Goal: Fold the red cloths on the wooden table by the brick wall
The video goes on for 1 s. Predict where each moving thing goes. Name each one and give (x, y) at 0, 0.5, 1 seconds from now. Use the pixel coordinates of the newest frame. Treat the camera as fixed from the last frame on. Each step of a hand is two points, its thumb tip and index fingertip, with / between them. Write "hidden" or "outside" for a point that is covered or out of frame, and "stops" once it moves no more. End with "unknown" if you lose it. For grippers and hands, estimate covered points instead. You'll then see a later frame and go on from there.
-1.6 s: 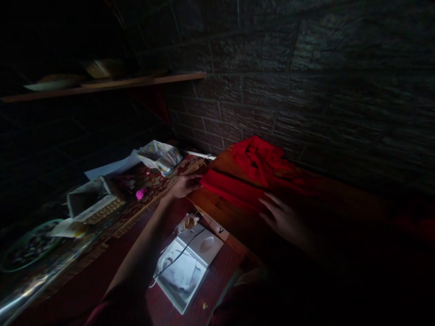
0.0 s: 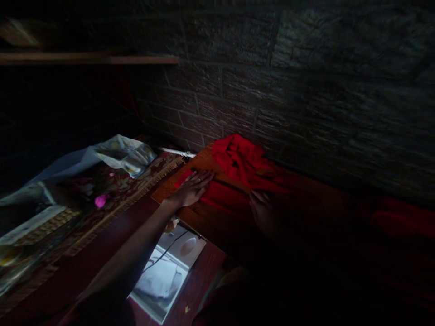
left hand: (206, 187)/(214, 176) (228, 202)/(237, 188) (232, 210)/(240, 189)
right hand: (253, 202)/(247, 196) (252, 196)/(250, 198) (250, 213)/(255, 195)

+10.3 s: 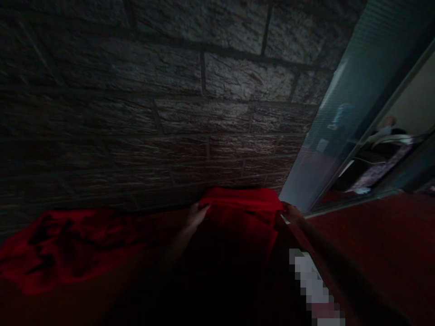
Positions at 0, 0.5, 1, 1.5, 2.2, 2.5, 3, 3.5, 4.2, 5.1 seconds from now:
long red fringed scarf: (245, 197) (261, 193) (260, 200) (271, 197) (280, 177) (269, 198) (267, 198) (266, 199) (255, 200) (249, 197)
left hand: (210, 204)/(210, 202) (206, 207)/(209, 200) (209, 207)/(212, 207) (239, 209)/(238, 190) (275, 196)/(270, 171) (263, 204)/(264, 195) (261, 197)/(263, 199) (262, 206)/(263, 204) (227, 206)/(234, 200) (212, 209)/(224, 205)
right hand: (281, 210)/(278, 204) (310, 190)/(311, 187) (303, 202)/(302, 205) (298, 180)/(295, 181) (304, 165)/(300, 160) (294, 204)/(292, 198) (280, 208)/(273, 201) (288, 207)/(283, 202) (276, 213)/(272, 195) (276, 204)/(271, 196)

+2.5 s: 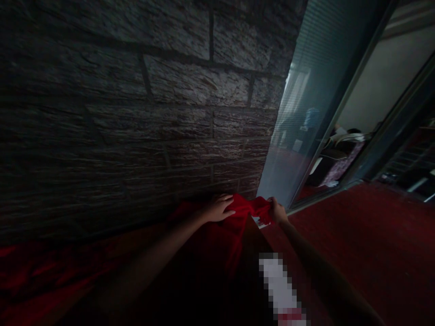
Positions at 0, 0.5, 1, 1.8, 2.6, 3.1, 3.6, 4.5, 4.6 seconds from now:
long red fringed scarf: (241, 205) (238, 205) (238, 206) (226, 209) (221, 206) (227, 203) (249, 183) (235, 183) (237, 179)
left hand: (234, 212)/(235, 201) (231, 205)/(234, 206) (233, 215)/(234, 212) (193, 220)/(201, 212) (177, 225)/(192, 218) (200, 211)/(194, 214) (246, 179)/(245, 183) (235, 177)/(236, 176) (234, 176)/(236, 173)
right hand: (266, 207)/(264, 201) (253, 214)/(246, 207) (260, 211)/(256, 206) (249, 219)/(244, 200) (250, 210)/(245, 201) unknown

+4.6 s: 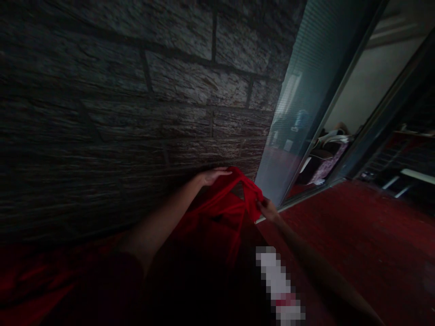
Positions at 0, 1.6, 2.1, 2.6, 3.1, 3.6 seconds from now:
long red fringed scarf: (235, 177) (226, 202) (225, 199) (227, 196) (215, 202) (210, 202)
left hand: (232, 175)/(233, 171) (240, 192)/(237, 191) (232, 190)/(229, 194) (232, 190)/(230, 189) (207, 200)/(203, 205) (191, 196)/(193, 196)
right hand: (253, 199)/(254, 202) (213, 292)/(215, 296) unknown

